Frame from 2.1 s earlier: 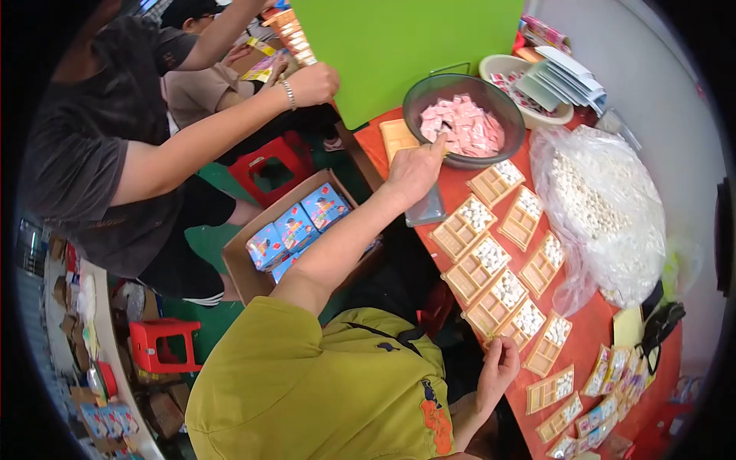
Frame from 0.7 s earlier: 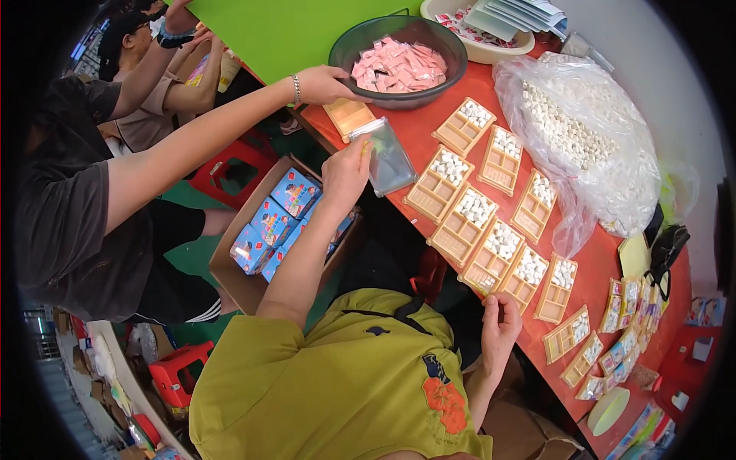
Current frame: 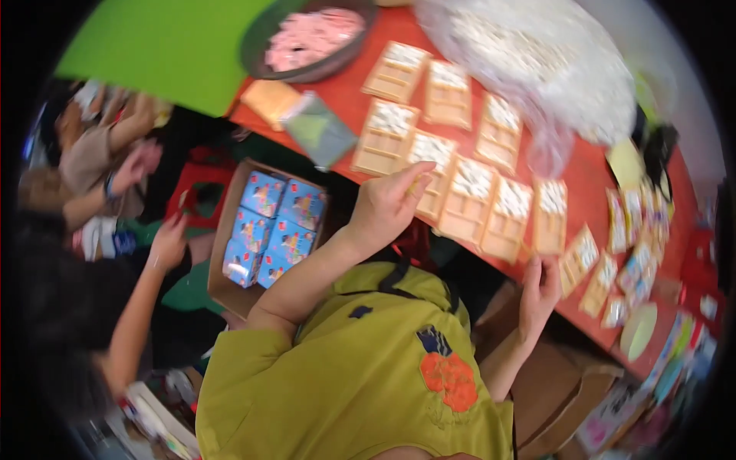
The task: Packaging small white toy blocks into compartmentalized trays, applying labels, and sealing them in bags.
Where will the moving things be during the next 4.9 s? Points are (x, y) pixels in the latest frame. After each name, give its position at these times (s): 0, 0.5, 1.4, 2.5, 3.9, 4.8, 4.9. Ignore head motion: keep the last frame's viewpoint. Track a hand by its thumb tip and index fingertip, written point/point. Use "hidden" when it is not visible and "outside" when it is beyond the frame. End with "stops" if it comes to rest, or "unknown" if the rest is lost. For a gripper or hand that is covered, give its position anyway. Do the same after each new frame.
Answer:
bunch of yellow plastic sticks: (419, 179) (489, 265) (507, 259) (472, 251) (423, 239) (376, 213) (372, 203)
yellow plastic stick: (527, 248) (581, 287) hidden (545, 244) stops
left hand: (419, 177)/(423, 164) (501, 272)/(504, 276) (516, 271)/(519, 280) (483, 260)/(480, 275) (431, 246)/(432, 261) (383, 215)/(395, 226) (380, 207)/(392, 218)
right hand: (537, 258)/(533, 259) (591, 301)/(588, 302) (525, 263)/(526, 255) (517, 254)/(519, 252) (456, 220)/(455, 222) (401, 167)/(404, 164) (394, 165)/(396, 157)

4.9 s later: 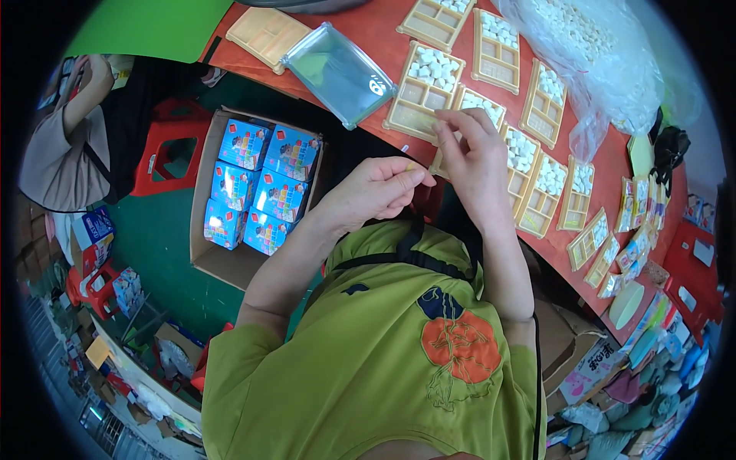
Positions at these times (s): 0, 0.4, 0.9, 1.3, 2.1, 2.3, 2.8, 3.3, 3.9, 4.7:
bunch of yellow plastic sticks: (412, 169) (430, 158) (413, 142) (397, 128) hidden hidden hidden hidden hidden hidden
bunch of yellow plastic sticks: hidden hidden hidden hidden hidden hidden hidden hidden (619, 297) (636, 268)
left hand: (422, 175)/(434, 187) (443, 168)/(452, 173) (425, 170)/(439, 175) (393, 98)/(415, 97) (446, 112)/(460, 113) (438, 81)/(450, 82) (506, 73)/(509, 73) (569, 188)/(568, 190) (563, 206)/(561, 207) (625, 247)/(616, 217)
right hand: (444, 128)/(446, 118) (446, 161)/(444, 147) (497, 103)/(500, 100) (456, 65)/(460, 63) (545, 80)/(542, 70) (648, 139)/(646, 126) (641, 243)/(642, 235) (626, 315)/(622, 315) (619, 298)/(618, 300) (639, 267)/(635, 261)

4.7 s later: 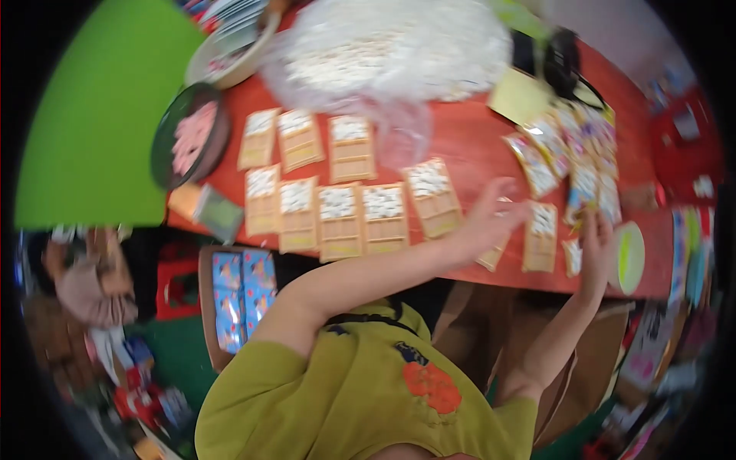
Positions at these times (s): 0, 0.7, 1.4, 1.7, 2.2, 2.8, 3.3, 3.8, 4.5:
bunch of yellow plastic sticks: (588, 214) (430, 162) (377, 203) (354, 222) (317, 252) (391, 302) (404, 292) (316, 237) (329, 193)
yellow plastic stick: hidden hidden hidden hidden (535, 246) (539, 261) (539, 261) (539, 261) hidden
left hand: (521, 205)/(507, 182) (416, 139)/(432, 143) (404, 138)/(422, 155) (411, 159)/(423, 176) (313, 204)/(323, 222) (421, 263)/(418, 285) (432, 257)/(438, 272) (313, 192)/(332, 199) (316, 162)/(324, 167)
right hand: (590, 209)/(582, 207) (423, 170)/(417, 150) (420, 178)/(414, 163) (449, 200)/(446, 190) (540, 241)/(540, 236) (560, 275)/(561, 270) (518, 253)/(518, 248) (362, 172)/(363, 165) (329, 213)/(329, 205)

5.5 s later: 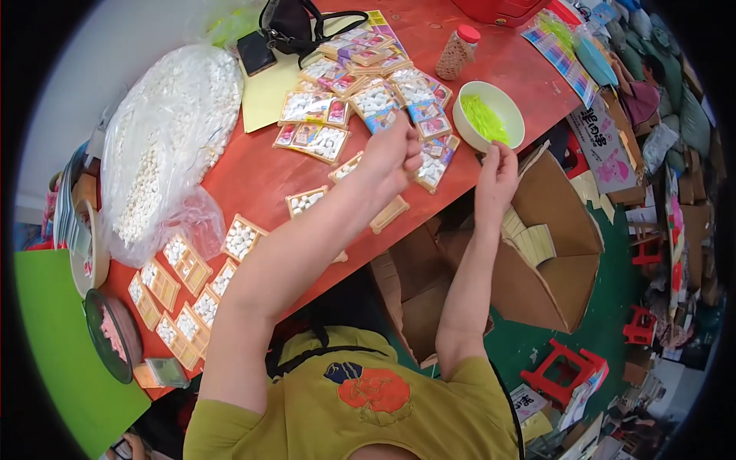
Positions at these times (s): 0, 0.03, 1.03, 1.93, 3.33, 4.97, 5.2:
handful of pink packets: hidden hidden hidden (116, 333) (156, 369) (177, 370) (172, 376)
strip of pink packets: hidden hidden hidden hidden (152, 348) (124, 357) hidden
left hand: (405, 107)/(415, 129) (417, 99)/(428, 121) (205, 200)/(202, 192) (111, 327)/(111, 328) (149, 362)/(149, 359) (170, 365)/(171, 354) (165, 370)/(165, 360)
right hand: (489, 154)/(487, 148) (498, 150)/(497, 144) (435, 142)/(430, 133) (135, 274)/(132, 267) (157, 338)/(161, 332) (124, 362)/(127, 357) (126, 373)/(128, 366)

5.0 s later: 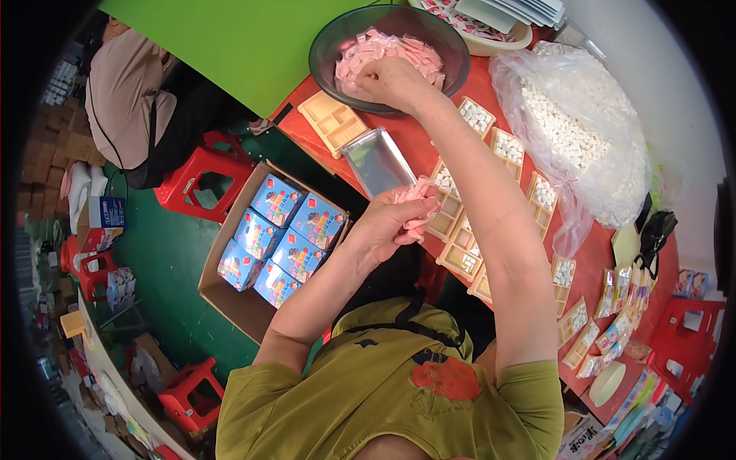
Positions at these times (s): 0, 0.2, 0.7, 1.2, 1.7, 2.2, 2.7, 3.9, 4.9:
handful of pink packets: (416, 207) (405, 200) (416, 216) (391, 227) (420, 228) (448, 255) (431, 259) (461, 295) (491, 310)
pink packet: hidden hidden (458, 190) (435, 212) (435, 216) stops
pink packet: hidden hidden hidden hidden hidden (470, 249) (454, 256) (464, 254) (464, 254)
left hand: (433, 203)/(434, 194) (422, 195)/(424, 186) (435, 210)/(436, 205) (411, 218)/(411, 209) (439, 211)/(442, 207) (466, 243)/(467, 244) (446, 240)/(446, 252) (481, 290)/(485, 288) (513, 306)/(515, 304)
right hand: (360, 83)/(364, 88) (370, 99)/(374, 99) (470, 189)/(471, 188) (447, 218)/(451, 216) (446, 222)/(448, 217) (483, 252)/(480, 252) (472, 264)/(477, 262) (505, 290)/(507, 287) (525, 315)/(528, 310)

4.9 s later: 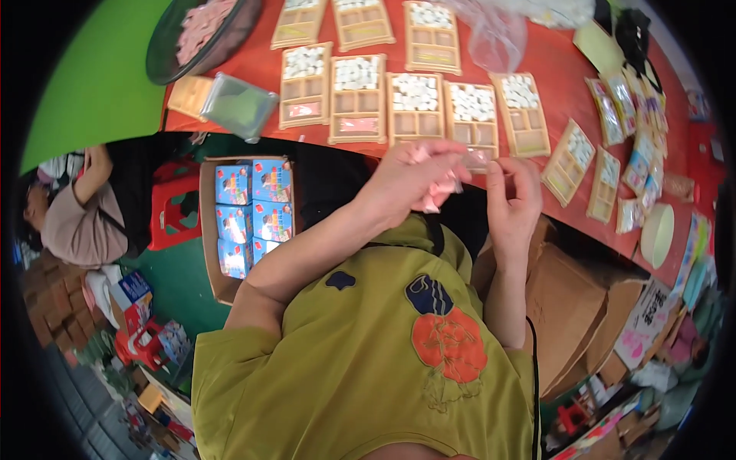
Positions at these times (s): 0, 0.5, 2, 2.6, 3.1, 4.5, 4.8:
handful of pink packets: (435, 176) (478, 190) (525, 204) (551, 219) (539, 156) (334, 53) hidden
pink packet: hidden (496, 177) (527, 147) stops
pink packet: hidden hidden (575, 193) hidden hidden (556, 183) (556, 183)
left hand: (459, 160)/(468, 157) (504, 176)/(509, 168) (550, 200)/(546, 203) (576, 206)/(575, 207) (549, 141)/(550, 134) (358, 50)/(353, 42) (343, 15)/(347, 18)
right hand: (493, 166)/(496, 160) (508, 180)/(503, 175) (572, 198)/(577, 195) (605, 211)/(607, 211) (556, 175)/(562, 167) (377, 30)/(380, 36) (390, 30)/(405, 30)

